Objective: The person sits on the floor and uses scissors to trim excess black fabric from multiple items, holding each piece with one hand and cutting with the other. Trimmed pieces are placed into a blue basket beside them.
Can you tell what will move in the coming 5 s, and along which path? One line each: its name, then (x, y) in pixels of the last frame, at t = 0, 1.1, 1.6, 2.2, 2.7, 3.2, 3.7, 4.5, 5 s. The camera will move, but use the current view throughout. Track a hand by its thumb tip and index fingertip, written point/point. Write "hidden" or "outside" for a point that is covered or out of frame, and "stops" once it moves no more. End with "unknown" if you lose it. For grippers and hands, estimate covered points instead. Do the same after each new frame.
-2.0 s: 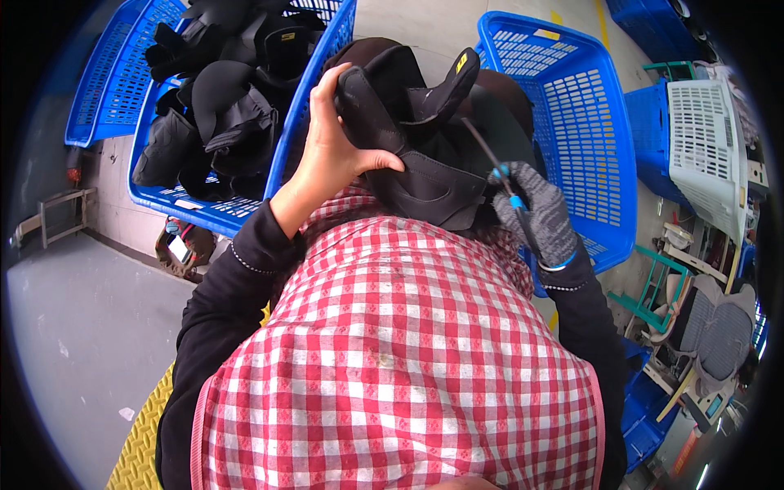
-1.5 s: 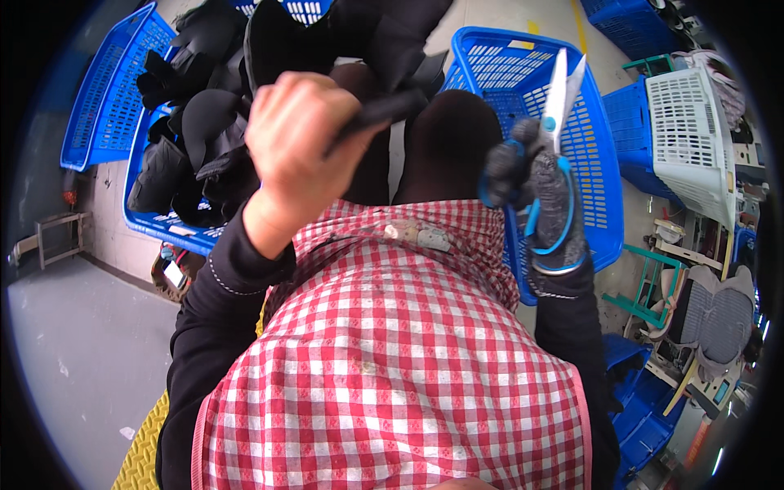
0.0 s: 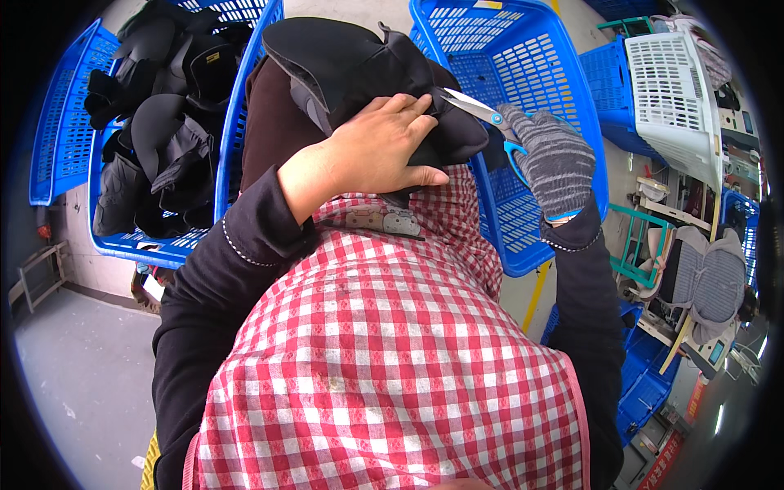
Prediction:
blue-handled scissors: (499, 120) (488, 112) (507, 122) (467, 79) (577, 137) (548, 153) (554, 150) (533, 130) (456, 97)
black fabric shoe upper: (374, 92) (371, 110) (335, 68) (334, 79) (508, 41) (492, 125) stops
black fabric shoe upper: (174, 147) (174, 147) (174, 147) (174, 147) (174, 147) (174, 147) (174, 147) (170, 166) (331, 33)
left hand: (439, 182)/(428, 116) (365, 151)/(381, 130) (303, 151)/(286, 114) (267, 126)/(282, 109) (268, 439)/(333, 437) outside outside (218, 177)/(207, 174) (374, 144)/(394, 111)
right hand: (519, 145)/(509, 109) (457, 148)/(465, 115) (459, 147)/(494, 102) (413, 122)/(443, 79) (494, 93)/(495, 81) (511, 105)/(507, 95) (525, 115)/(519, 107) (526, 114)/(517, 109) (433, 141)/(423, 107)

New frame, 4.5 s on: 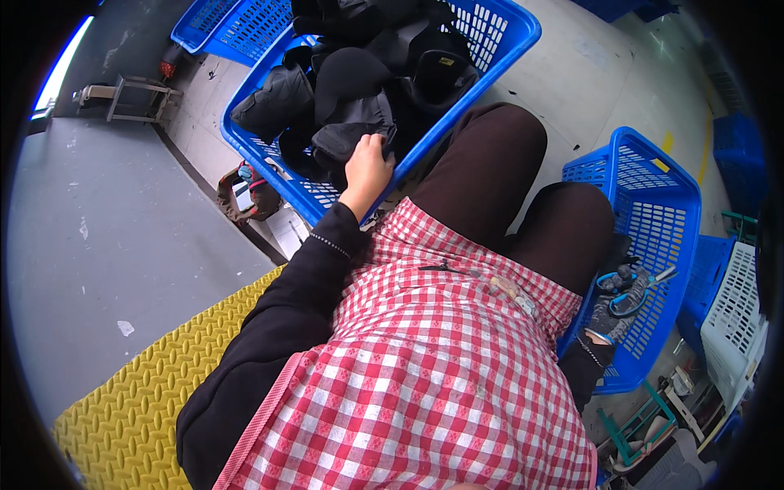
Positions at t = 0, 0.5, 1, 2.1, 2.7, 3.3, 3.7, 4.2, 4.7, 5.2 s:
blue-handled scissors: (637, 289) (621, 250) (604, 268) (606, 265) (591, 272) (590, 272) (610, 274) (683, 304) (586, 191) (599, 208)
black fabric shoe upper: (355, 110) (606, 169) (571, 195) (561, 201) (565, 206) (576, 218) (558, 207) (563, 202) (528, 253) (556, 259)
left hand: (391, 153)/(382, 142) (565, 249)/(593, 240) (549, 225)/(551, 218) (548, 245)/(550, 239) (541, 251)/(545, 247) (544, 219)/(536, 221) (483, 216)/(485, 183) (512, 146)/(517, 136) (545, 170)/(555, 162) (520, 238)/(513, 219)
right hand: (640, 275)/(637, 266) (590, 267)/(601, 243) (560, 277)/(585, 251) (618, 277)/(612, 254) (604, 278)/(592, 252) (601, 281)/(597, 253) (599, 298)/(596, 280) (676, 283)/(697, 263) (568, 217)/(574, 187) (579, 223)/(588, 201)

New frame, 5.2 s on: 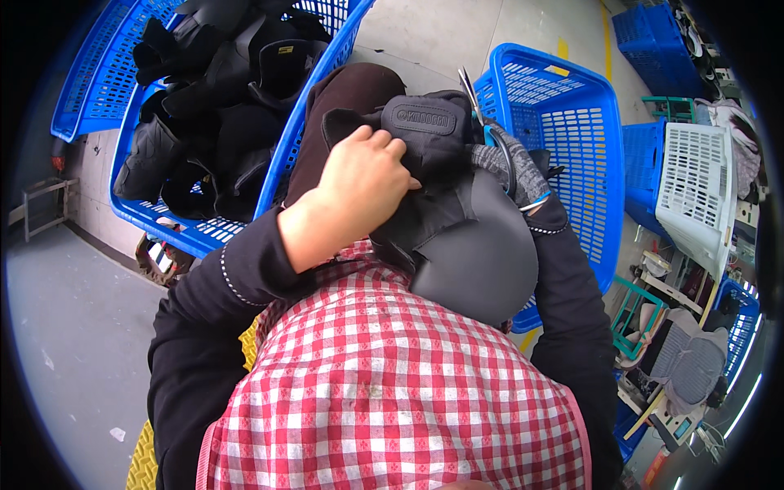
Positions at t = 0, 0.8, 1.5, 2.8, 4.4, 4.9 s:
blue-handled scissors: (486, 126) (532, 124) (524, 167) (500, 158) (472, 238) (463, 228)
black fabric shoe upper: (447, 202) (439, 201) (446, 205) (448, 203) (409, 166) (408, 163)
left hand: (402, 195)/(386, 179) (429, 137)/(447, 127) (458, 140)/(460, 134) (456, 131)/(460, 123) (402, 197)/(351, 84) (403, 197)/(359, 81)
right hand: (468, 151)/(471, 124) (513, 146)/(507, 123) (554, 191)/(542, 155) (521, 175)/(516, 148) (457, 257)/(461, 228) (450, 254)/(451, 219)

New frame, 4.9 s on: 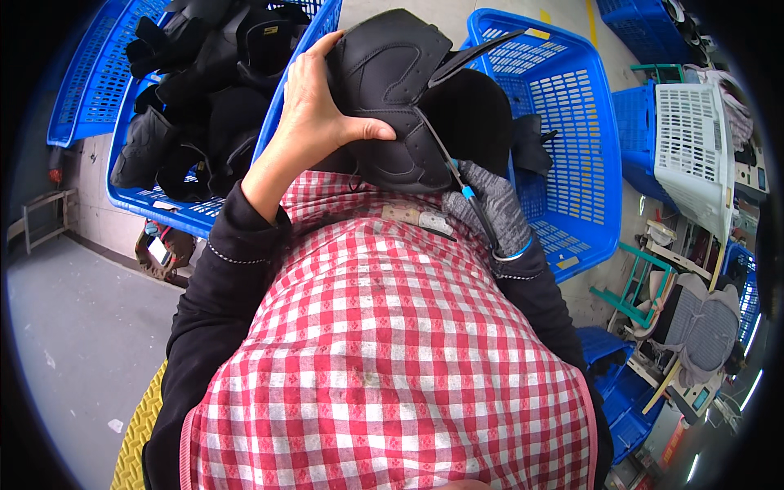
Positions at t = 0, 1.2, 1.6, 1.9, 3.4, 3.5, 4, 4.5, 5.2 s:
blue-handled scissors: (457, 171) (449, 164) (443, 167) (620, 158) (470, 131) (472, 132) (478, 132) (483, 128) (481, 123)
black fabric shoe upper: (392, 104) (383, 104) (379, 104) (359, 42) (417, 78) (417, 77) (412, 83) (420, 78) (415, 74)
left hand: (391, 139)/(339, 34) (382, 143)/(341, 35) (378, 118)/(337, 40) outside (385, 111)/(396, 39) (389, 108)/(397, 40) (391, 96)/(388, 47) (399, 103)/(399, 56) (401, 103)/(400, 56)
right hand: (446, 198)/(444, 165) (447, 190)/(448, 156) (442, 190)/(444, 159) (589, 150)/(569, 131) (462, 154)/(456, 144) (464, 159)/(460, 144) (475, 156)/(467, 141) (479, 159)/(474, 142) (477, 150)/(475, 136)

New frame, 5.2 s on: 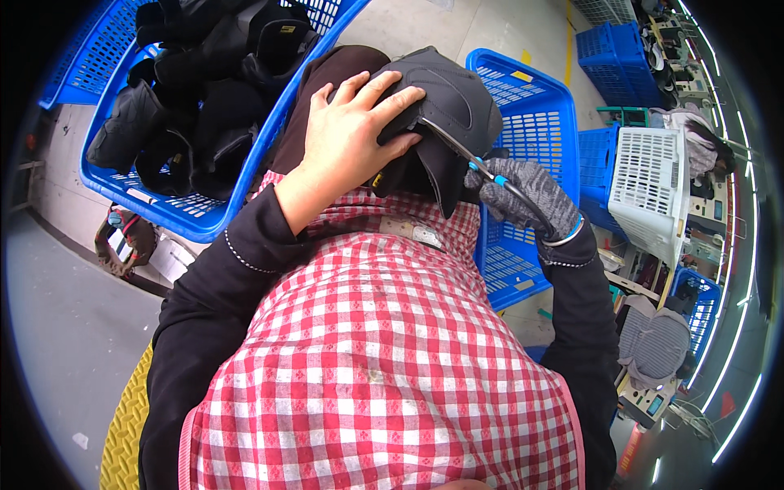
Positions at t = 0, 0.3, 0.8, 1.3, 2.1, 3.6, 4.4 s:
blue-handled scissors: (481, 168) (478, 170) (480, 175) (477, 177) (478, 192) (515, 123) (444, 188)
black fabric shoe upper: (431, 113) (432, 114) (434, 116) (434, 119) (433, 124) (426, 134) (414, 138)
right hand: (478, 193)/(472, 178) (473, 186)/(468, 184) (474, 191)/(470, 190) (475, 194)/(471, 194) (473, 230)/(467, 206) (488, 138)/(498, 120) (445, 198)/(425, 190)

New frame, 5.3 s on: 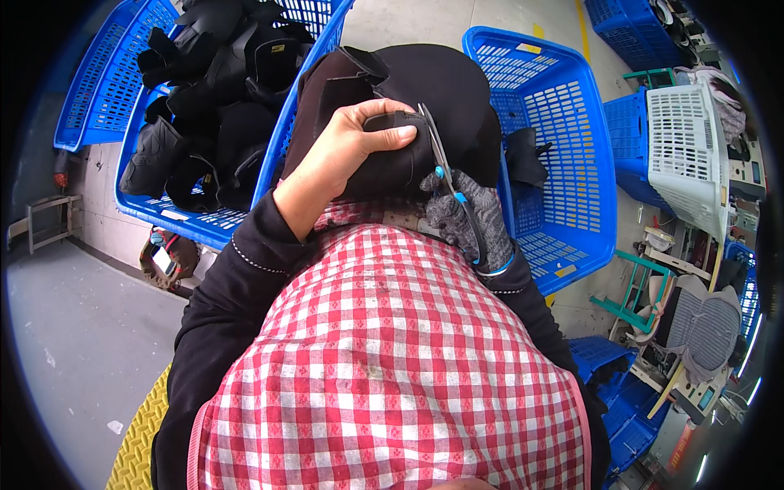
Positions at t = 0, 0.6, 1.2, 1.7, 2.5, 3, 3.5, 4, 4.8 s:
blue-handled scissors: (446, 176) (484, 191) (498, 170) (500, 168) (493, 162) (484, 163) (478, 135) (459, 143) (509, 131)
black fabric shoe upper: (404, 125) (415, 132) (415, 131) (417, 131) (417, 133) (414, 134) (414, 135) (389, 132) (388, 111)
left hand: (414, 134)/(413, 119) (428, 164)/(428, 152) (432, 166)/(430, 153) (427, 155)/(422, 131) (423, 165)/(411, 163) (418, 166)/(404, 164) (415, 151)/(408, 122) (295, 74)/(325, 67) (417, 118)/(426, 123)
right hand: (444, 198)/(428, 185) (479, 220)/(470, 195) (504, 209)/(490, 171) (507, 206)/(491, 169) (500, 200)/(490, 160) (489, 196)/(479, 159) (461, 167)/(457, 141) (430, 182)/(441, 142) (461, 144)/(475, 120)

